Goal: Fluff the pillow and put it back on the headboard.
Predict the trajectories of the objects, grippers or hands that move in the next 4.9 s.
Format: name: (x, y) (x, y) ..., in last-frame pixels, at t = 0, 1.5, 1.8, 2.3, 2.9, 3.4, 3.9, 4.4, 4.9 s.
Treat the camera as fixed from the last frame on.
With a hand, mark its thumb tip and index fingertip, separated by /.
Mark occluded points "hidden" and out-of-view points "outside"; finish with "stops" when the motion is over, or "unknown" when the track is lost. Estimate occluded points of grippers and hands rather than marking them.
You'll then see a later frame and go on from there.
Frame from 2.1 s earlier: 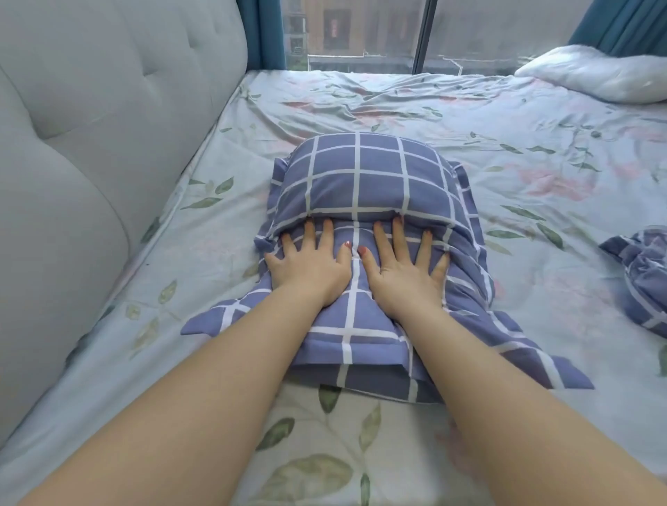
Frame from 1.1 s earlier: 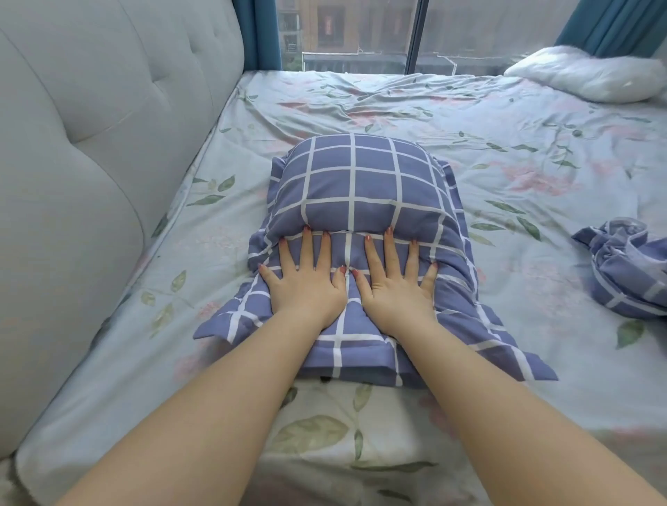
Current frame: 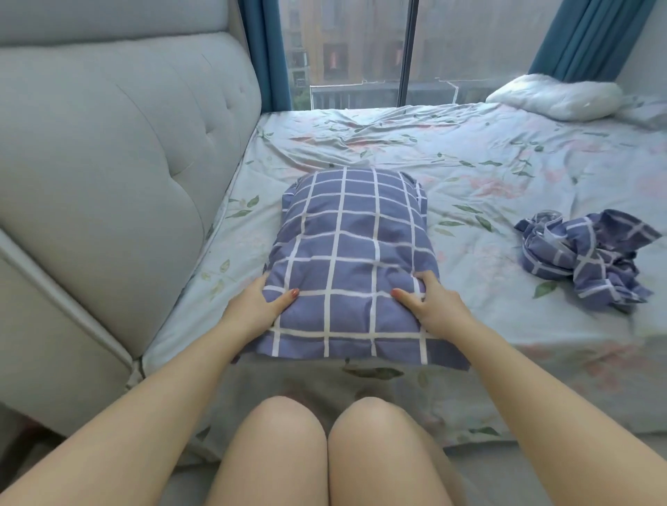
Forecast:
purple pillow with white grid pattern: (352, 256) (349, 288) (349, 290) (348, 291) (348, 284) (357, 287) stops
left hand: (299, 287)/(280, 270) (337, 255)/(329, 230) (338, 263)/(329, 237) (335, 267)/(326, 241) (326, 261)/(330, 243) (330, 214)/(326, 205) (328, 238)/(328, 225) (327, 210)/(317, 211) (330, 226)/(322, 232)
right hand: (393, 289)/(414, 279) (349, 260)/(359, 237) (352, 266)/(362, 242) (356, 277)/(366, 249) (344, 224)/(346, 213) (348, 233)/(352, 225) (350, 243)/(357, 256) (343, 225)/(344, 230) (346, 233)/(356, 249)

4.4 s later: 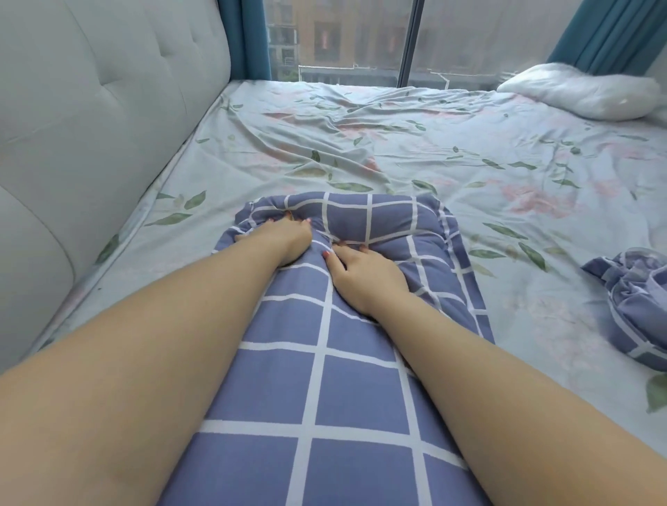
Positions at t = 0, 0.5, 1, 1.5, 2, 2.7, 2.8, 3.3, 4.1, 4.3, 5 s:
purple pillow with white grid pattern: (339, 349) (346, 357) (345, 331) (339, 325) (338, 354) (340, 345) (339, 349) (335, 382) (336, 371) (333, 389) (332, 378)
left hand: (304, 221)/(289, 220) (306, 252)/(294, 257) (296, 233)/(289, 206) (319, 232)/(323, 217) (313, 276)/(309, 249) (316, 257)/(309, 229) (315, 260)/(308, 231) (304, 317)/(291, 275) (301, 307)/(288, 269) (297, 330)/(284, 287) (291, 333)/(276, 289)
right hand: (328, 252)/(329, 255) (332, 271)/(347, 298) (356, 187)/(361, 180) (352, 240)/(360, 219) (350, 289)/(358, 261) (344, 269)/(353, 241) (344, 271)/(354, 243) (344, 336)/(359, 292) (336, 321)/(351, 282) (340, 348)/(356, 301) (342, 341)/(353, 298)

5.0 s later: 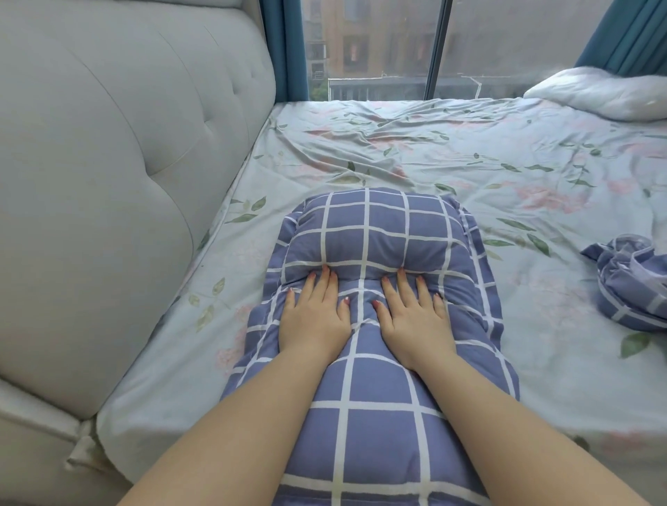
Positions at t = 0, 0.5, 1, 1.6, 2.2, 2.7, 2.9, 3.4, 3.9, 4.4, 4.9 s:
purple pillow with white grid pattern: (370, 329) (371, 349) (374, 356) (377, 319) (353, 278) (347, 277) (348, 281) (349, 279) stops
left hand: (340, 295)/(328, 265) (339, 319)/(322, 285) (288, 354)/(241, 351) (281, 274)/(280, 269) (268, 308)/(257, 327) (240, 304)/(242, 322) (248, 330)/(251, 336) (246, 318)/(234, 308) (241, 338)/(244, 339) (247, 355)/(257, 352) (236, 327)/(249, 328)
right hand: (378, 300)/(385, 272) (387, 324)/(393, 288) (456, 336)/(496, 324) (465, 266)/(461, 254) (435, 328)/(452, 341) (437, 312)/(442, 332) (446, 325)/(450, 341) (478, 339)/(477, 335) (463, 346)/(476, 360) (456, 344)/(459, 345) (468, 337)/(470, 342)

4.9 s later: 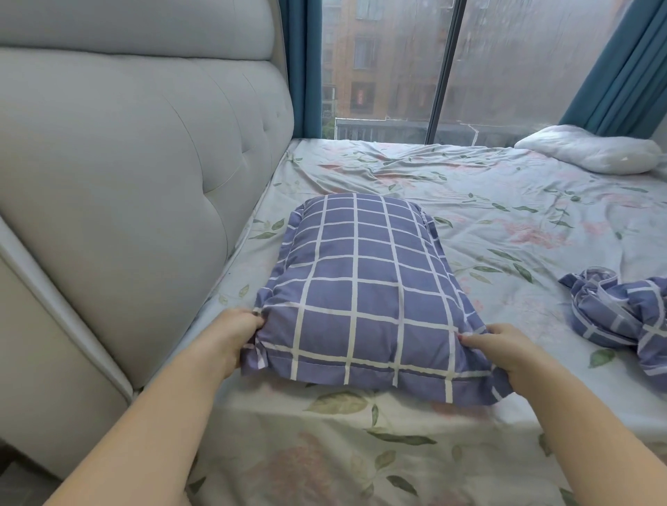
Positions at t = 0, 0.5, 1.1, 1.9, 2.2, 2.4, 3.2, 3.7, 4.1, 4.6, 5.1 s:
left hand: (265, 321)/(275, 323) (296, 303)/(283, 323) (298, 294)/(296, 318) (329, 308)/(323, 284) (331, 311)/(324, 287) (332, 330)/(326, 304) (258, 327)/(249, 335) (269, 331)/(271, 335) (292, 353)/(301, 347) (288, 336)/(285, 349) (288, 319)/(264, 338)
right hand: (459, 341)/(462, 346) (337, 356)/(352, 315) (343, 306)/(361, 341) (356, 309)/(354, 279) (359, 309)/(358, 279) (357, 327)/(357, 297) (328, 329)/(328, 317) (269, 326)/(277, 315) (309, 333)/(312, 339) (296, 353)/(289, 333) (298, 333)/(300, 337)

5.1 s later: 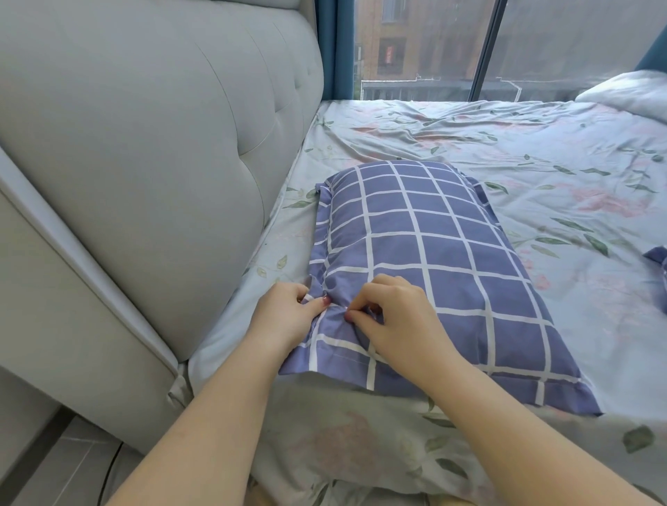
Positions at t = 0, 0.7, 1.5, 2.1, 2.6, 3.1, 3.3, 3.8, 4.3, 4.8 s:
left hand: (334, 294)/(309, 314) (324, 295)/(313, 313) (324, 304)/(313, 316) (353, 288)/(335, 310) (349, 324)/(330, 315) (348, 321)/(327, 312) (348, 318)/(328, 310) (358, 332)/(331, 315) (328, 295)/(329, 314) (323, 288)/(326, 304)
right hand: (348, 310)/(350, 314) (355, 302)/(363, 311) (359, 291)/(370, 301) (377, 274)/(386, 282) (388, 277)/(394, 274) (397, 267)/(411, 271) (405, 253)/(412, 265) (411, 259)/(421, 267) (366, 294)/(375, 299) (314, 375)/(332, 338)

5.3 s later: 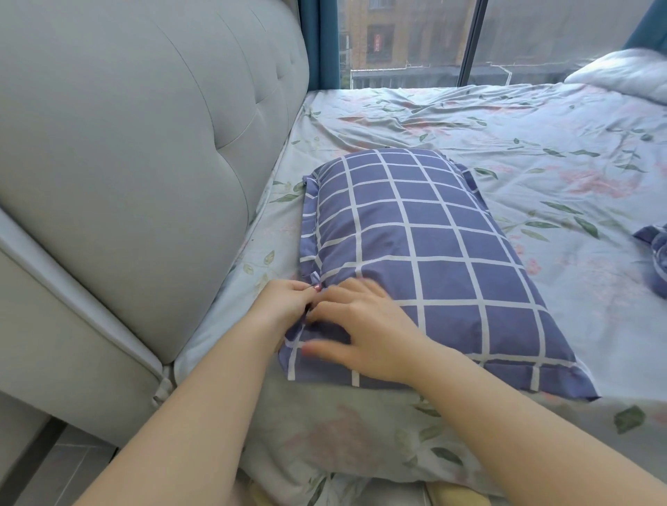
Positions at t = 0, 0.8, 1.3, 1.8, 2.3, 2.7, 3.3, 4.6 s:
purple pillow with white grid pattern: (410, 259) (406, 263) (406, 260) (370, 264) (379, 266) (378, 267) (379, 264) (398, 232)
left hand: (321, 292)/(322, 310) (357, 344)/(333, 343) (359, 280)/(339, 291) (323, 284)/(325, 260) (451, 337)/(442, 284) (445, 318)/(438, 279) (427, 302)/(416, 263) (341, 238)/(325, 247)
right hand: (303, 341)/(311, 325) (387, 239)/(391, 215) (482, 244)/(497, 242) (462, 298)/(469, 279) (466, 365)/(478, 366) (486, 394)/(521, 382) (436, 366)/(435, 354) (429, 268)/(435, 264)

